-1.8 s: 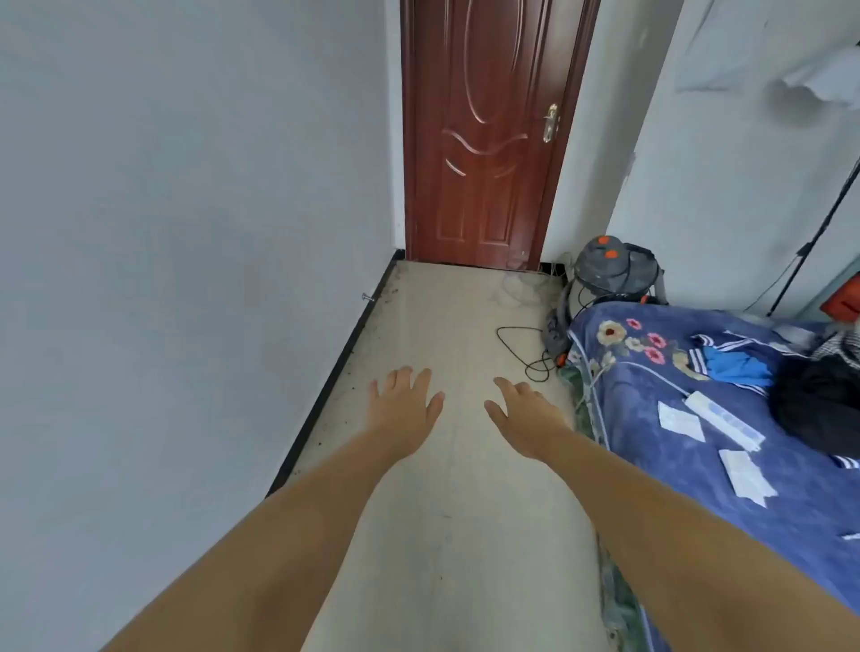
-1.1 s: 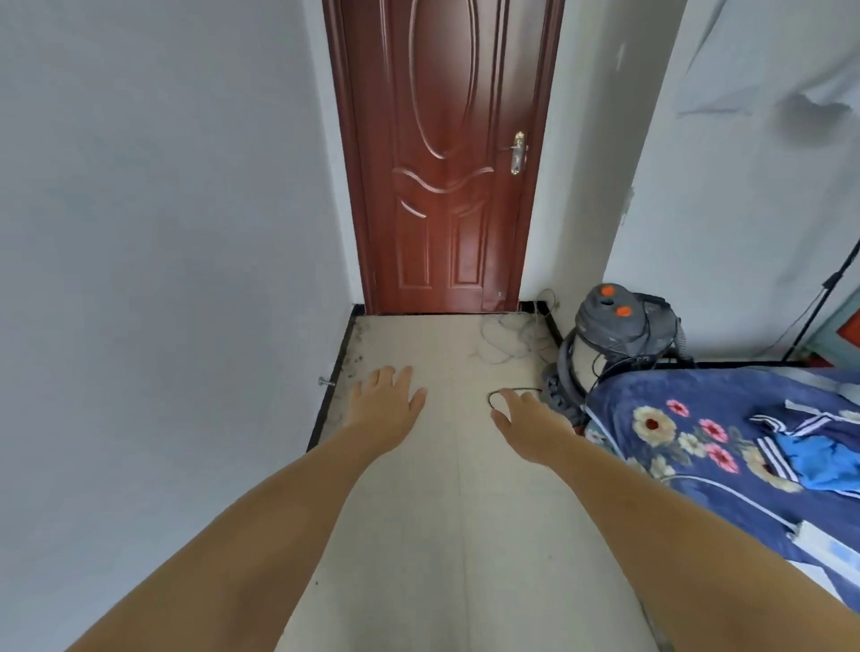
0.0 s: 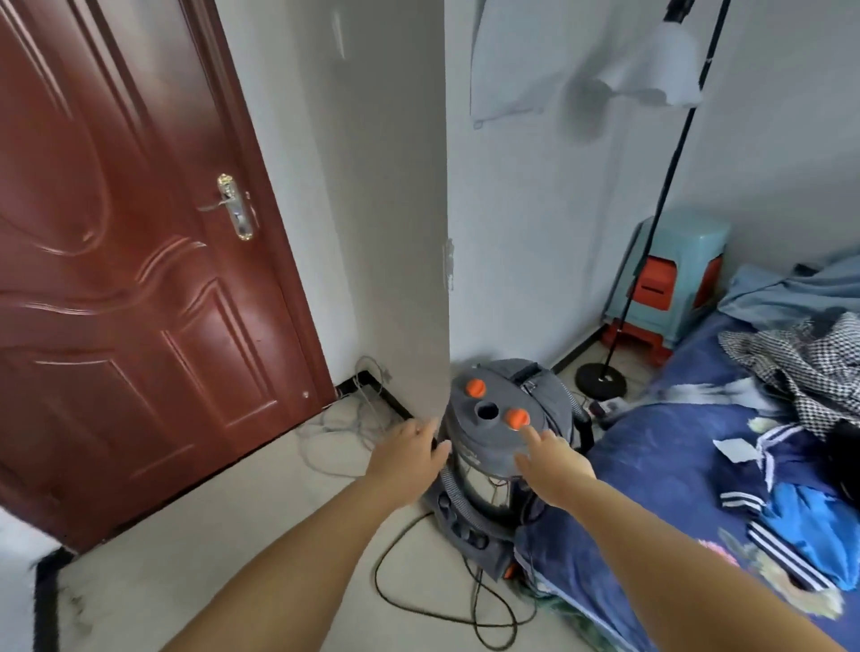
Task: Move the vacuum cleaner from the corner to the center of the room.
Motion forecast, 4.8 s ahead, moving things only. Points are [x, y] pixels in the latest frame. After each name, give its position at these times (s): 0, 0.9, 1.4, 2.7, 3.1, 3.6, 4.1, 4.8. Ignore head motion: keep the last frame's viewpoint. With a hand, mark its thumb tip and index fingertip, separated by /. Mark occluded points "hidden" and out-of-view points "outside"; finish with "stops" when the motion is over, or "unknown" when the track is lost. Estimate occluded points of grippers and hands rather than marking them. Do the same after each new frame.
gray canister vacuum cleaner: [500, 450] [507, 418] [505, 422] [392, 562] outside outside outside outside
left hand: [445, 438]/[435, 418] [486, 389]/[480, 382] [483, 393]/[477, 391] [371, 582]/[350, 556] outside outside outside unknown
right hand: [526, 456]/[524, 427] [517, 367]/[534, 375] [514, 379]/[528, 389] [368, 518]/[391, 500] outside/[354, 618] outside outside outside

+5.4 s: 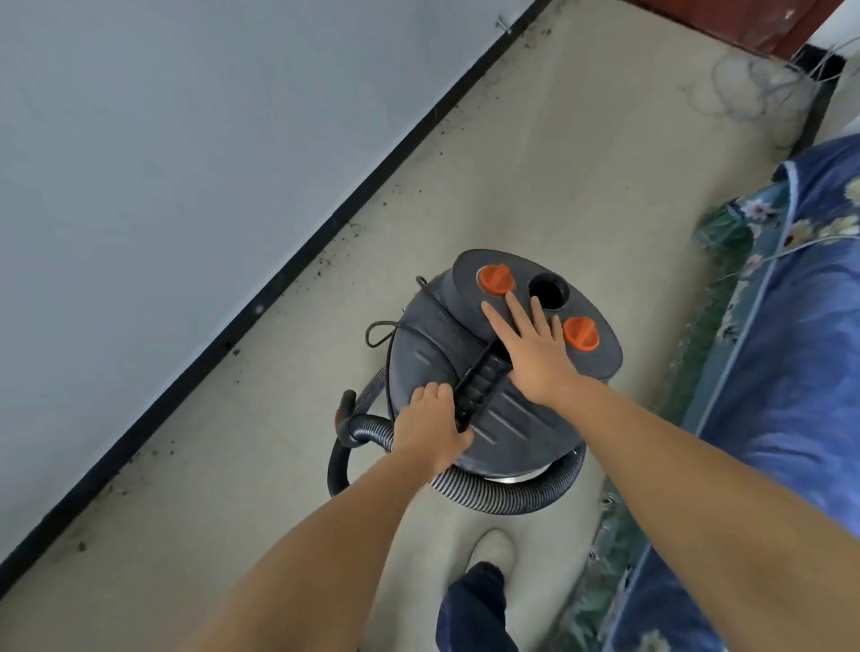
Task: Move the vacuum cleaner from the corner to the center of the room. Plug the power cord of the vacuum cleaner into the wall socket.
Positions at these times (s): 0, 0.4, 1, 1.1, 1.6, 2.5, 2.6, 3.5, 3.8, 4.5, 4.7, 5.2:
gray canister vacuum cleaner: [494, 374] [436, 449] [429, 462] stops
black power cord with plug: [395, 327] [395, 327] [310, 430] [312, 427] [375, 474] [393, 518] [393, 517] [206, 523] [151, 540] [241, 377] [273, 435] [327, 395]
left hand: [470, 419]/[449, 399] [394, 522]/[374, 497] [318, 511]/[344, 498] [330, 506]/[350, 490] [356, 461]/[366, 485] [354, 459]/[377, 421] [368, 469]/[391, 442] [168, 449]/[198, 435] [37, 482]/[67, 469] [35, 470]/[70, 450] [196, 482]/[224, 468] [277, 413]/[294, 421]
right hand: [518, 362]/[489, 296] [457, 450]/[415, 382] [435, 477]/[416, 411] [444, 486]/[433, 439] [468, 517]/[458, 489] [431, 502]/[441, 521] [429, 499]/[438, 515] [342, 490]/[344, 467] [321, 480]/[330, 485] [375, 438]/[367, 415] [424, 439]/[417, 410] [484, 482]/[466, 496]

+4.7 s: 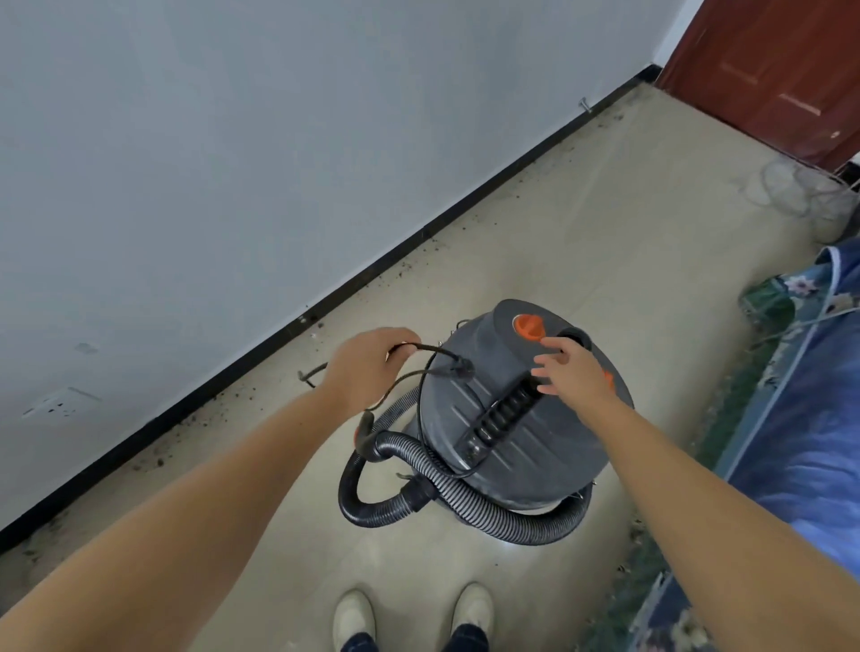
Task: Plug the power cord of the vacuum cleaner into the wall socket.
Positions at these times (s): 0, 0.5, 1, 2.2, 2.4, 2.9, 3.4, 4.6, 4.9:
black power cord with plug: [419, 348] [450, 340] [502, 382] [514, 550] [523, 550] outside [288, 492] [753, 341] [766, 544]
left hand: [410, 337]/[419, 339] [429, 330]/[435, 342] [480, 369]/[482, 381] [453, 596]/[470, 598] [441, 595]/[469, 597] [319, 563]/[338, 559] [215, 495]/[208, 511] [582, 318]/[565, 340] [533, 439]/[503, 453]
right hand: [547, 361]/[540, 343] [581, 410]/[567, 417] [540, 433]/[533, 420] [498, 472]/[504, 452] [506, 487]/[510, 506] outside [333, 566]/[318, 568] [828, 298]/[836, 293] outside

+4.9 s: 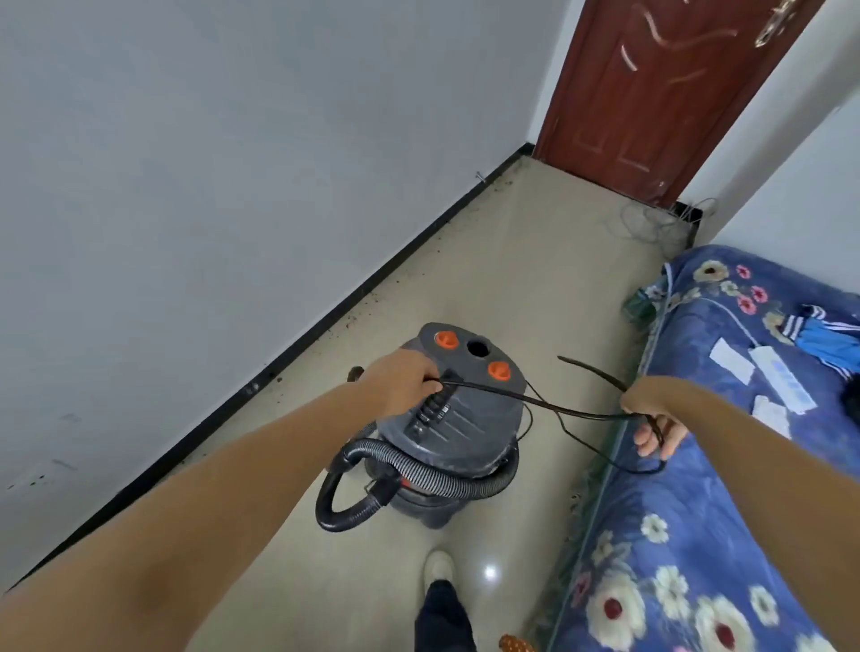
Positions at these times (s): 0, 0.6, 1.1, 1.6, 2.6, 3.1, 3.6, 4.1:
black power cord with plug: [564, 410] outside outside outside [66, 539] [68, 538] [56, 538] [64, 532]
left hand: [437, 378]/[424, 392] [280, 482]/[292, 497] [123, 565]/[128, 551] [6, 602]/[8, 628] [112, 525]/[123, 534] [116, 520]/[125, 530] [107, 519]/[119, 528] [108, 515]/[123, 520]
right hand: [627, 410]/[640, 434] [383, 542]/[381, 545] [153, 490]/[127, 517] outside [65, 482]/[59, 493] [58, 483]/[56, 495] [49, 482]/[43, 497] [44, 478]/[36, 496]

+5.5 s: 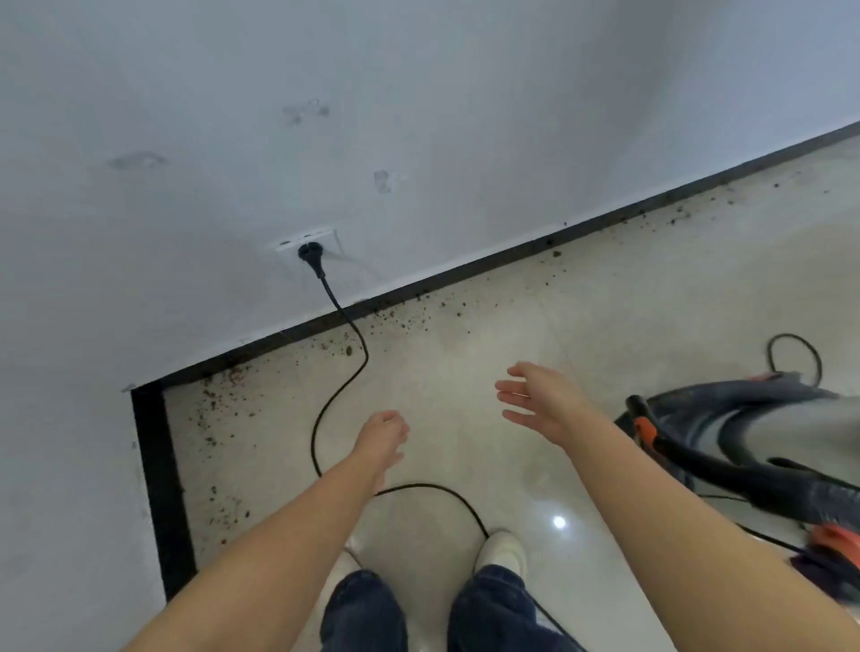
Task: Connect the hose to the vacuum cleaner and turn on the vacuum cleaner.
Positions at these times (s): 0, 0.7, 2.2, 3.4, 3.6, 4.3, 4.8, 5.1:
ribbed vacuum hose with handle: [752, 481] [752, 481] [732, 565] [564, 233] [518, 228] [447, 367] [640, 378] [692, 478]
left hand: [404, 424]/[409, 416] outside outside unknown
right hand: [510, 371]/[503, 375] outside outside outside outside unknown

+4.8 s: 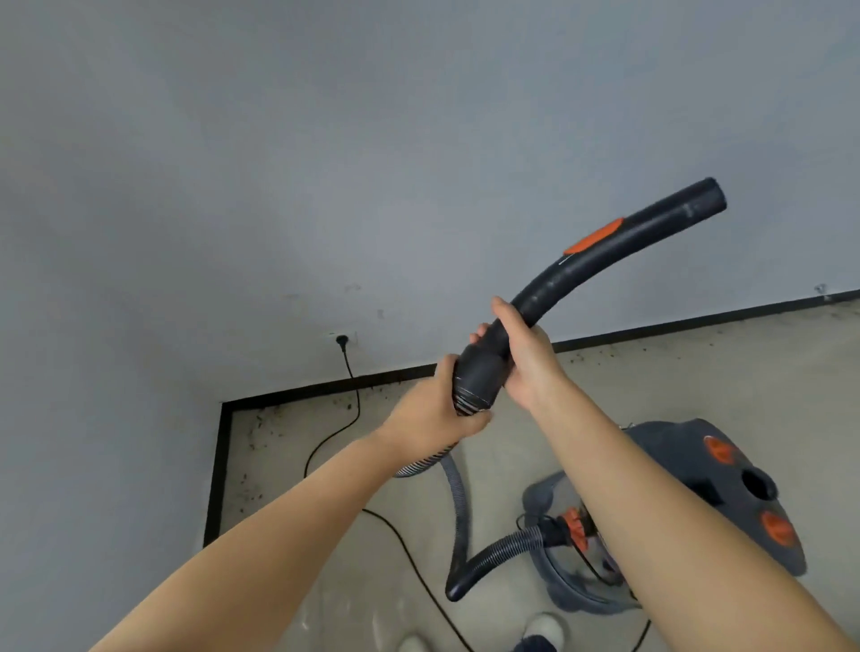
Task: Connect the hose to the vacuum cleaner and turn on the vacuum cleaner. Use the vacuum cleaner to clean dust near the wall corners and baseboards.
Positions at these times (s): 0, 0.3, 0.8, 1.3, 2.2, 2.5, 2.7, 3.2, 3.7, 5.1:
gray canister vacuum cleaner: [672, 511] [672, 511] [672, 511] [672, 511] [672, 511] [672, 511] [672, 511] [672, 511] [685, 508] [797, 492]
ribbed vacuum hose with handle: [464, 403] [485, 450] [520, 474] [543, 492] [666, 519] [672, 526] [664, 526] [659, 514] [621, 515] [621, 569]
left hand: [488, 407]/[471, 366] [520, 387]/[518, 411] [565, 483]/[541, 448] [587, 471]/[575, 465] [691, 496]/[681, 488] [696, 510]/[692, 507] [688, 502]/[685, 498] [686, 491]/[679, 488] [645, 485]/[642, 481] [568, 507]/[583, 518]
right hand: [487, 300]/[491, 316] [491, 329]/[488, 336] [552, 353]/[554, 363] [626, 443]/[615, 447] [763, 522]/[749, 522] [768, 518]/[777, 532] [762, 520]/[768, 511] [771, 530]/[764, 515] [659, 525]/[644, 491] [598, 518]/[569, 499]

